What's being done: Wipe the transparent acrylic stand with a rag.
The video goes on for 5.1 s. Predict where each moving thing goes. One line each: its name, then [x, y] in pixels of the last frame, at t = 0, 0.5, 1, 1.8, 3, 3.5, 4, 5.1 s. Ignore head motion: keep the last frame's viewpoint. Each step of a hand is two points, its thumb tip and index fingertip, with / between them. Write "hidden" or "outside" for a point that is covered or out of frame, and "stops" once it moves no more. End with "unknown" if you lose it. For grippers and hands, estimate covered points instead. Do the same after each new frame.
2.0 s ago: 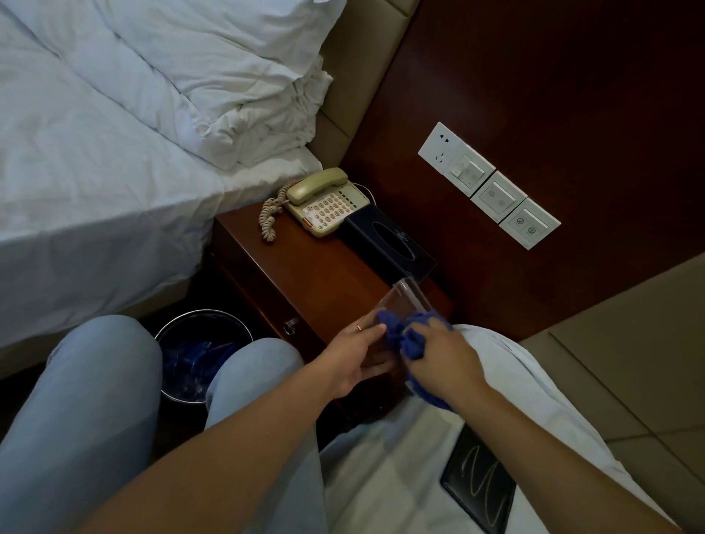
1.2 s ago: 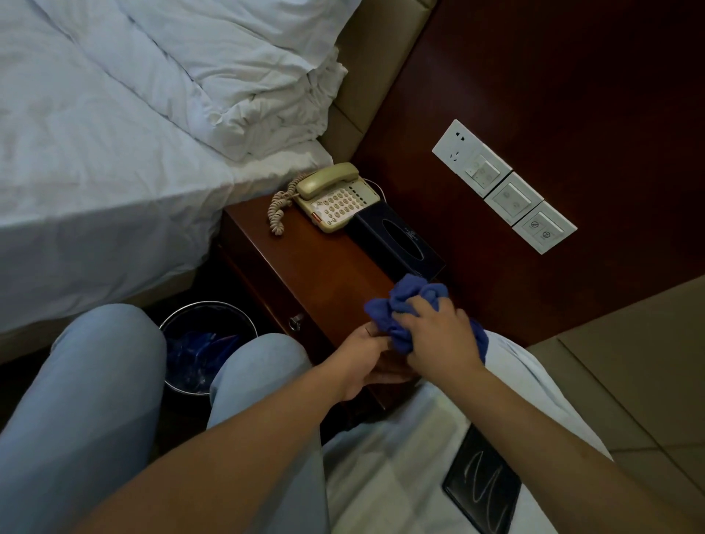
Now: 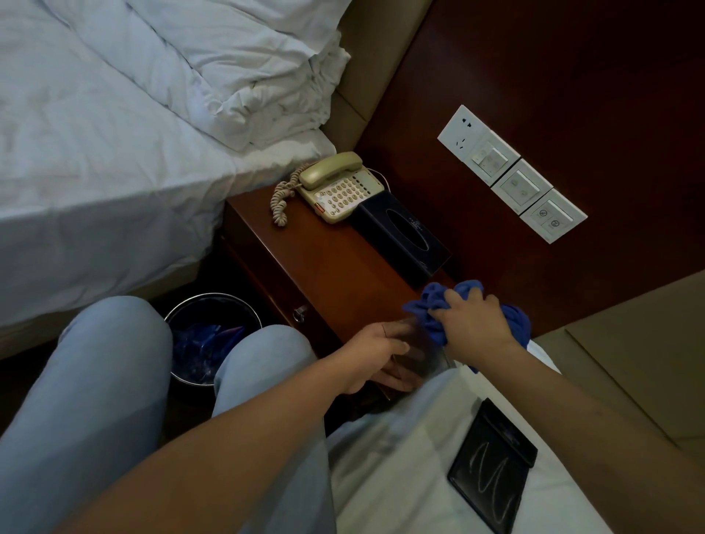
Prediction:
transparent acrylic stand: [416, 348] [405, 335] [419, 330] [424, 328] [406, 336] [404, 337] [410, 314] [389, 306]
blue rag: [463, 310] [472, 336] [485, 324] [501, 378] [430, 316] [432, 323] [456, 296] [416, 329]
left hand: [406, 351]/[418, 327] [403, 336]/[411, 321] [401, 339]/[412, 312] [398, 332]/[410, 311] [390, 330]/[407, 319] [392, 331]/[410, 320] [384, 297]/[391, 314] [385, 306]/[396, 305]
right hand: [443, 337]/[437, 309] [456, 368]/[448, 343] [471, 314]/[475, 305] [488, 363]/[484, 360] [424, 320]/[423, 306] [422, 327]/[418, 309] [449, 322]/[441, 298] [410, 330]/[403, 317]

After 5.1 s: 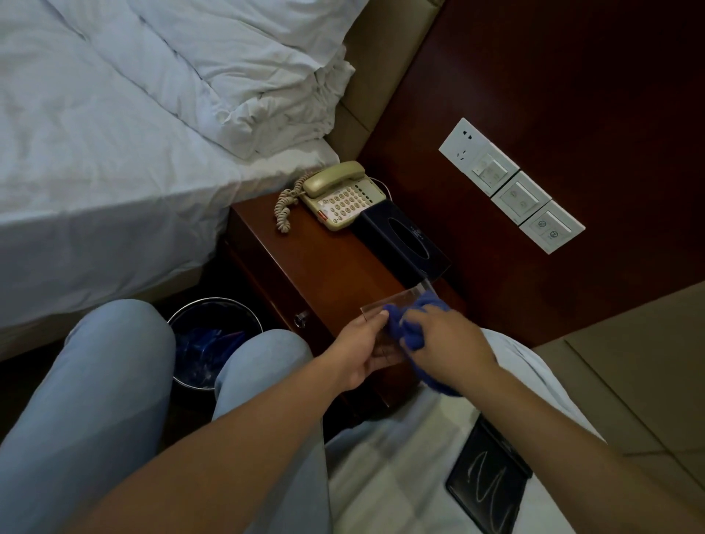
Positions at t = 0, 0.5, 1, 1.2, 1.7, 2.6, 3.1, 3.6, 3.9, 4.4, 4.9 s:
transparent acrylic stand: [390, 313] [401, 350] [404, 344] [407, 343] [413, 340] [410, 339] [410, 346] [402, 314] [403, 316] [404, 320] [407, 325]
blue rag: [416, 336] [415, 336] [420, 331] [411, 343] [465, 329] [462, 356] [464, 345] [470, 385] [484, 319] [463, 317] [467, 388]
left hand: [386, 313]/[397, 312] [398, 351]/[412, 324] [402, 367]/[420, 333] [398, 369]/[417, 341] [396, 367]/[419, 325] [399, 340]/[402, 315] [394, 352]/[412, 330] [381, 329]/[385, 306] [382, 325]/[388, 307] [384, 325]/[391, 306] [386, 317]/[389, 305]
right hand: [410, 337]/[404, 324] [408, 331]/[396, 315] [409, 312]/[407, 301] [397, 318]/[396, 309] [444, 347]/[437, 328] [457, 381]/[424, 347] [447, 367]/[433, 333] [465, 361]/[456, 362] [493, 296]/[493, 295] [457, 292]/[458, 289] [458, 358]/[457, 358]

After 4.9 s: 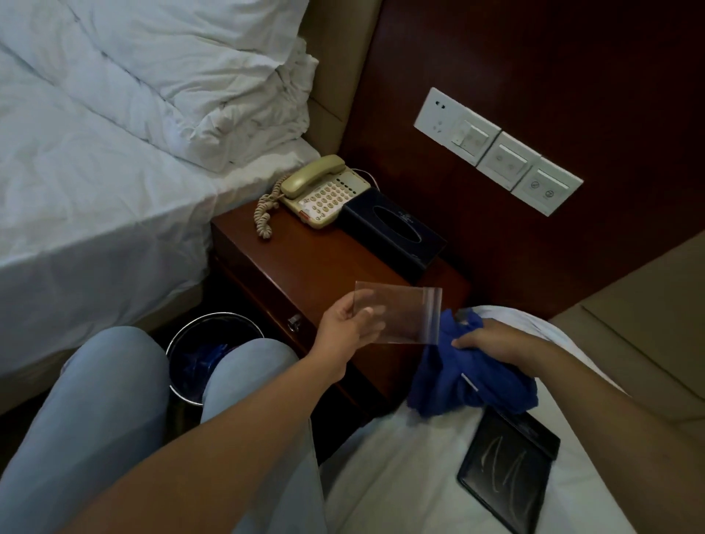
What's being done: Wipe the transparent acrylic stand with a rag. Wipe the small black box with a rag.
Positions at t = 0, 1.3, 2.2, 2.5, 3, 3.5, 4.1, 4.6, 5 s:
transparent acrylic stand: [398, 314] [470, 266] stops
blue rag: [468, 372] [496, 351] [567, 380] [586, 411] [496, 391] [438, 375] [453, 373] [444, 377] [442, 374]
small flat black box: [509, 466] [509, 466] [513, 470] [508, 464] [418, 344] [395, 311] [404, 318] stops
left hand: [371, 309]/[374, 295] [479, 243]/[495, 251] [469, 482]/[459, 481] [458, 468]/[465, 468] [391, 369]/[389, 356] [397, 356]/[395, 338] [404, 361]/[412, 333] [398, 364]/[413, 341] [399, 369]/[417, 341]
right hand: [454, 342]/[455, 342] [507, 330]/[500, 339] [592, 354]/[576, 364] [610, 382]/[588, 389] [499, 357]/[497, 366] [407, 358]/[416, 322] [448, 356]/[446, 346] [431, 357]/[433, 350] [429, 343]/[431, 345]

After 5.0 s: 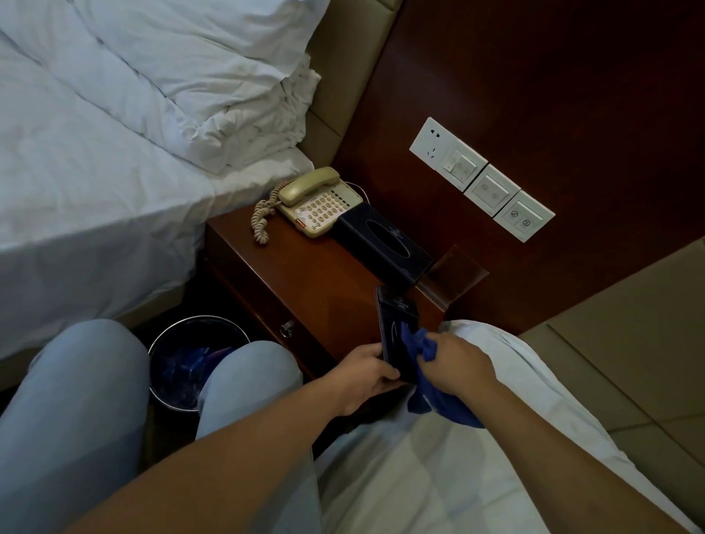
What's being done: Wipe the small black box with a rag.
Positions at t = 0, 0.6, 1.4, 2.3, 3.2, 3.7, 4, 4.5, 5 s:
blue rag: [433, 382] [414, 362] [432, 352] [396, 330] [426, 347] [408, 377] [449, 366] [465, 358] [411, 325]
small flat black box: [398, 334] [396, 320] [413, 343] [418, 321] [403, 337] [393, 335] [402, 347] [414, 350] [412, 362]
left hand: [395, 376]/[412, 351] [395, 370]/[408, 348] [408, 382]/[424, 362] [406, 388]/[419, 365] [402, 388]/[410, 339] [388, 335]/[390, 334] [395, 343]/[402, 339] [398, 347]/[404, 340] [399, 358]/[403, 345]
right hand: [421, 353]/[423, 354] [402, 345]/[405, 341] [424, 328]/[421, 320] [394, 343]/[389, 325] [424, 342]/[417, 330] [417, 398]/[402, 375] [438, 343]/[436, 346] [462, 318]/[458, 334] [413, 315]/[407, 301]

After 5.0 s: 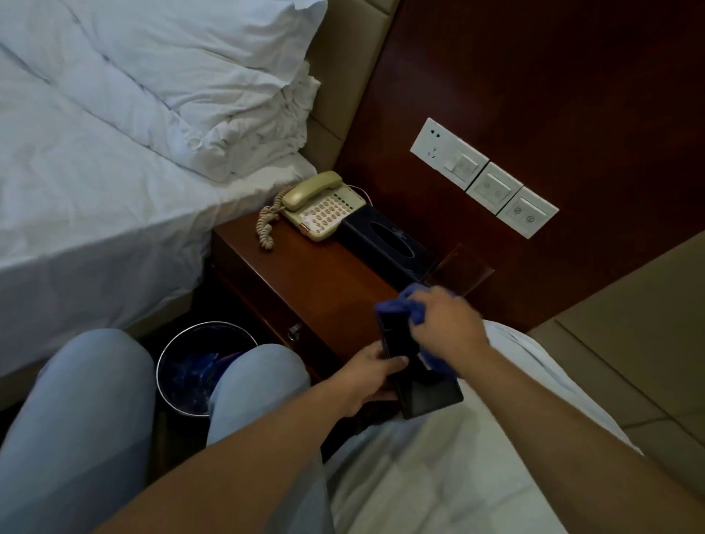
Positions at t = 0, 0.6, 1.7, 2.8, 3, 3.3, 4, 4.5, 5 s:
blue rag: [416, 325] [446, 320] [471, 377] [450, 382] [503, 386] [462, 378] [480, 333] [448, 325] [418, 355]
small flat black box: [419, 361] [421, 360] [402, 329] [405, 306] [438, 339] [424, 321] [428, 350] [412, 323] [394, 327]
left hand: [406, 358]/[410, 345] [412, 365]/[410, 344] [399, 339]/[396, 324] [393, 314]/[388, 311] [404, 337]/[407, 330] [396, 333]/[400, 321] [406, 353]/[410, 341] [388, 318]/[385, 332] [387, 335]/[393, 335]
right hand: [418, 315]/[412, 301] [429, 290]/[429, 280] [455, 344]/[460, 357] [440, 349]/[439, 366] [482, 351]/[487, 360] [464, 343]/[454, 357] [458, 315]/[456, 304] [444, 315]/[441, 305] [395, 361]/[386, 345]

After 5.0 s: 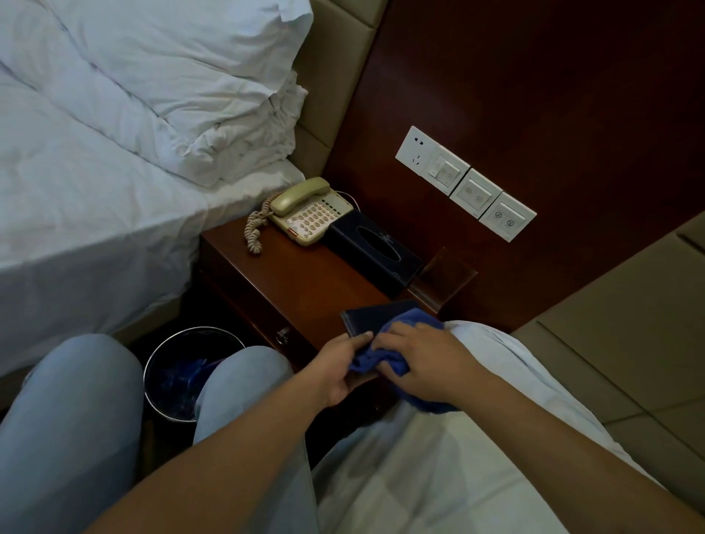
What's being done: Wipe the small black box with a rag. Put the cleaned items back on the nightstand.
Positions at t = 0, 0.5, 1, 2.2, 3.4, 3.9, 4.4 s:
blue rag: [402, 355] [413, 371] [435, 356] [415, 305] hidden outside outside
small flat black box: [380, 328] [387, 324] [393, 351] [385, 344] [436, 381] [445, 399] [416, 373]
left hand: [373, 336]/[379, 336] [375, 332]/[383, 329] [397, 372]/[399, 348] [397, 361]/[398, 337] [438, 397]/[427, 377] [447, 355]/[438, 372] [388, 372]/[381, 375]
right hand: [380, 361]/[371, 346] [383, 344]/[385, 347] [420, 316]/[422, 321] [388, 318]/[382, 304] unknown

